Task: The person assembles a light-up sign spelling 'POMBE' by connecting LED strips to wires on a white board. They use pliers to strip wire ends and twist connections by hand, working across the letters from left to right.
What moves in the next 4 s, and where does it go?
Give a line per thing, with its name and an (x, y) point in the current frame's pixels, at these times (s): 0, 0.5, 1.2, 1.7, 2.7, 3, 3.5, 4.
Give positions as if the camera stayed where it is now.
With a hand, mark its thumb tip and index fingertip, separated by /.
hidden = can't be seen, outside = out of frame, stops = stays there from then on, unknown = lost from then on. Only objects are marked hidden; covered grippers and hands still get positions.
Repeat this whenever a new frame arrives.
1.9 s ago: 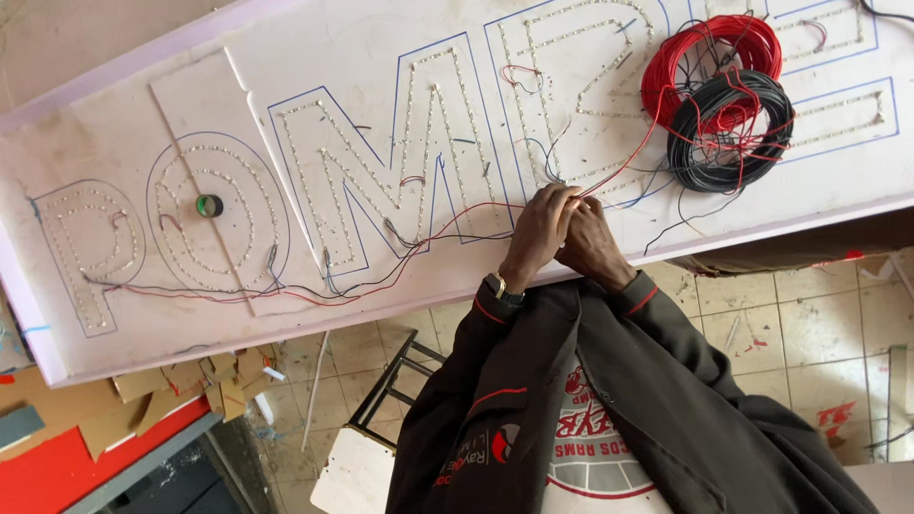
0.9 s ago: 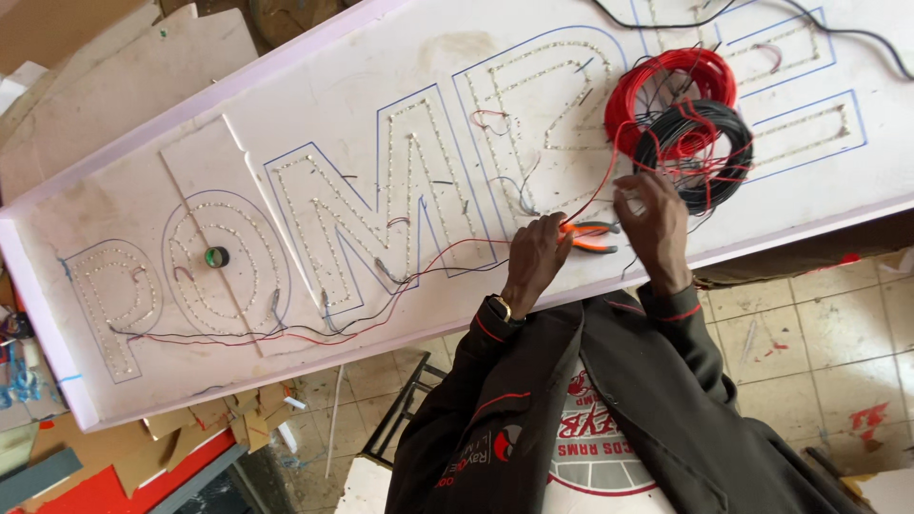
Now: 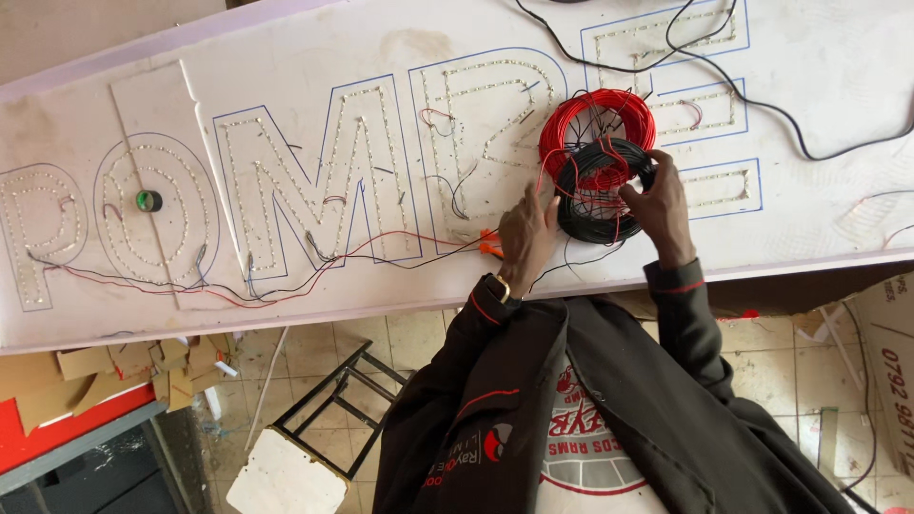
coil of red wire: (596, 140) (596, 140) (595, 149) (714, 133) (789, 131) (785, 132) (850, 122) (826, 109)
coil of black wire: (606, 191) (728, 179) (827, 151) stops
length of red wire: (540, 197) (547, 211) (552, 197) (569, 213) (632, 182) (708, 175) (744, 183) (701, 171)
left hand: (559, 199)/(535, 185) (549, 220)/(549, 208) (586, 230)/(555, 196) (572, 225)/(567, 222) (654, 214)/(642, 158) (718, 183)/(717, 178) (730, 190)/(747, 181) (697, 175)/(697, 177)
right hand: (621, 189)/(645, 153) (749, 149)/(763, 130) (618, 151)/(641, 160) (765, 137)/(763, 139) (745, 181)/(750, 190) (782, 168)/(760, 177) outside/(906, 135) outside

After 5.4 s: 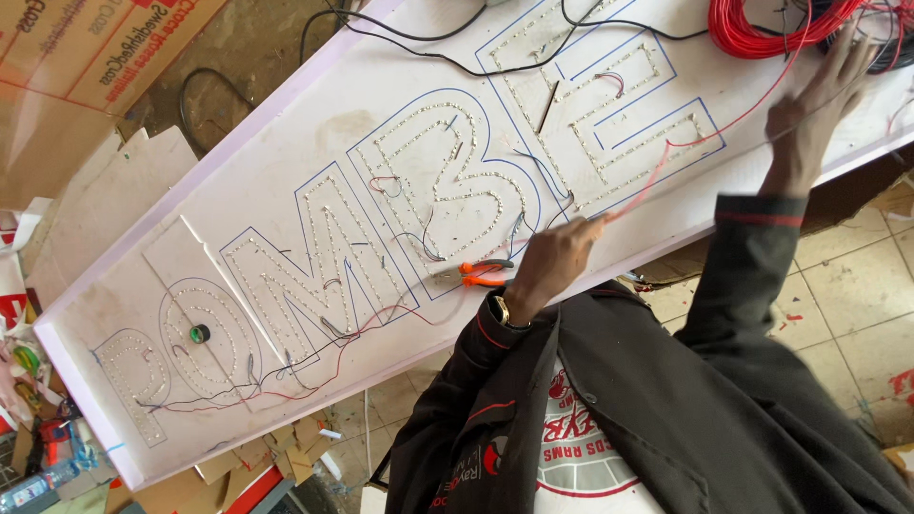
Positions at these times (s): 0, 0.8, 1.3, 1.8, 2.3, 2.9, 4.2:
orange-handled pliers: (474, 273) (474, 273) (460, 287) (458, 282) (464, 275) stops
length of red wire: (603, 220) (485, 253) (492, 261) (504, 253) (482, 291) (446, 336) (420, 311)
left hand: (592, 234)/(608, 211) (500, 268)/(477, 235) (475, 271)/(458, 277) (448, 295)/(451, 286) (481, 306)/(473, 289) (418, 343)/(405, 339) (408, 334)/(408, 319)
right hand: (788, 117)/(859, 22) (491, 246)/(499, 233) (499, 258)/(506, 251) (511, 255)/(509, 244) (491, 292)/(489, 285) (480, 314)/(486, 294) (428, 309)/(427, 300)

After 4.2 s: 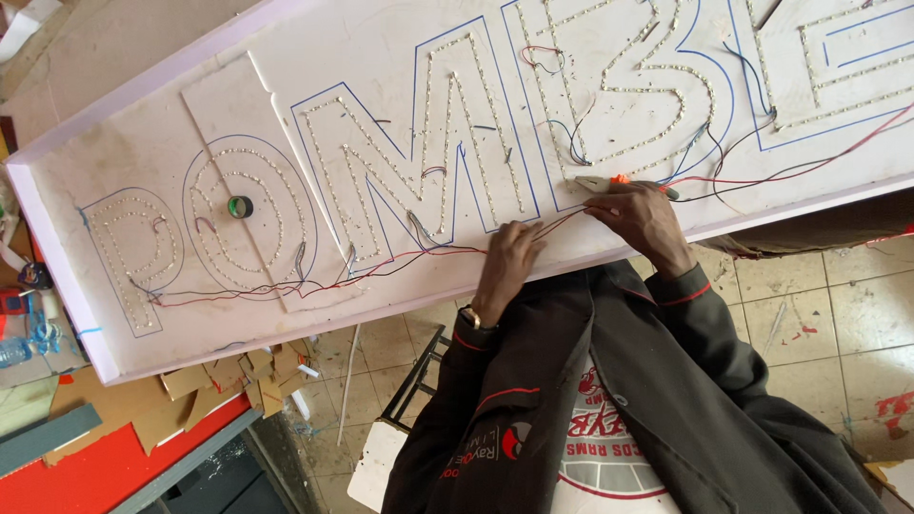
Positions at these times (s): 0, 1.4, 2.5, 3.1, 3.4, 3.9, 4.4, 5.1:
orange-handled pliers: (620, 186) (607, 185) (620, 230) (647, 223) (628, 218) (617, 220) (603, 199) (597, 190)
length of red wire: (563, 218) (578, 208) (576, 198) (573, 209) (573, 204) (586, 203) (587, 205) (586, 196)
left hand: (544, 243)/(543, 226) (572, 214)/(577, 216) (569, 207)/(575, 201) (565, 223)/(573, 218) (568, 218)/(572, 219) (583, 215)/(589, 212) (586, 221)/(591, 224) (587, 211)/(596, 206)
right hand: (588, 214)/(586, 204) (577, 200)/(628, 187) (605, 242)/(624, 257) (640, 230)/(628, 231) (614, 240)/(630, 254) (606, 245)/(619, 260) (606, 216)/(625, 219) (608, 202)/(621, 195)

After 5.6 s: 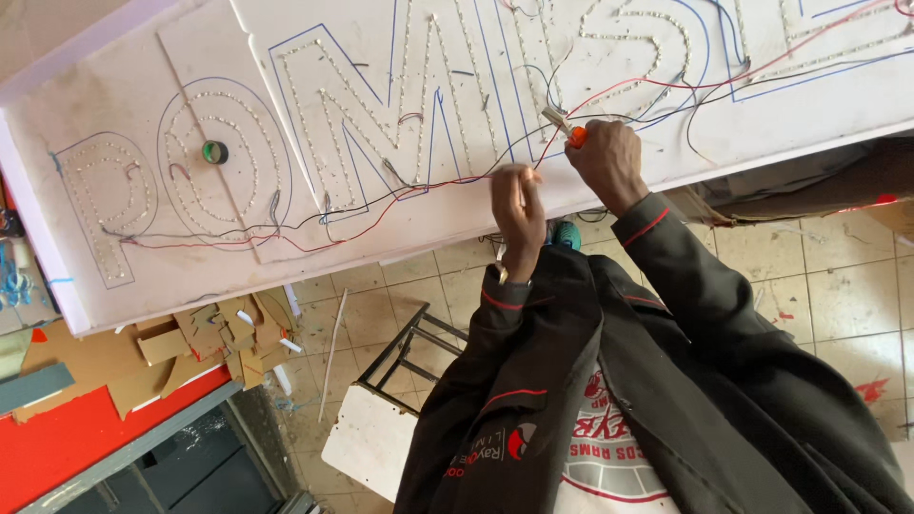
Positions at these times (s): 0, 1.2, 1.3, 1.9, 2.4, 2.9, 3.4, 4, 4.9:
orange-handled pliers: (570, 131) (592, 123) (601, 128) (607, 155) (584, 145) (571, 139) (578, 136) (578, 135) (701, 113)
length of red wire: (537, 166) (548, 129) (551, 130) (565, 130) (556, 139) (554, 154) (555, 145) (558, 151) (543, 171)
left hand: (527, 174)/(539, 177) (521, 134)/(534, 116) (529, 140)/(533, 119) (538, 123)/(526, 117) (525, 141)/(539, 136) (512, 152)/(536, 146) (504, 144)/(526, 152) (514, 147)/(531, 156) (535, 174)/(521, 146)
right hand: (574, 145)/(588, 146) (587, 138)/(602, 137) (595, 148)/(611, 142) (612, 171)/(618, 177) (586, 165)/(593, 184) (568, 157)/(584, 163) (583, 149)/(594, 144) (578, 148)/(594, 144) (720, 100)/(742, 82)

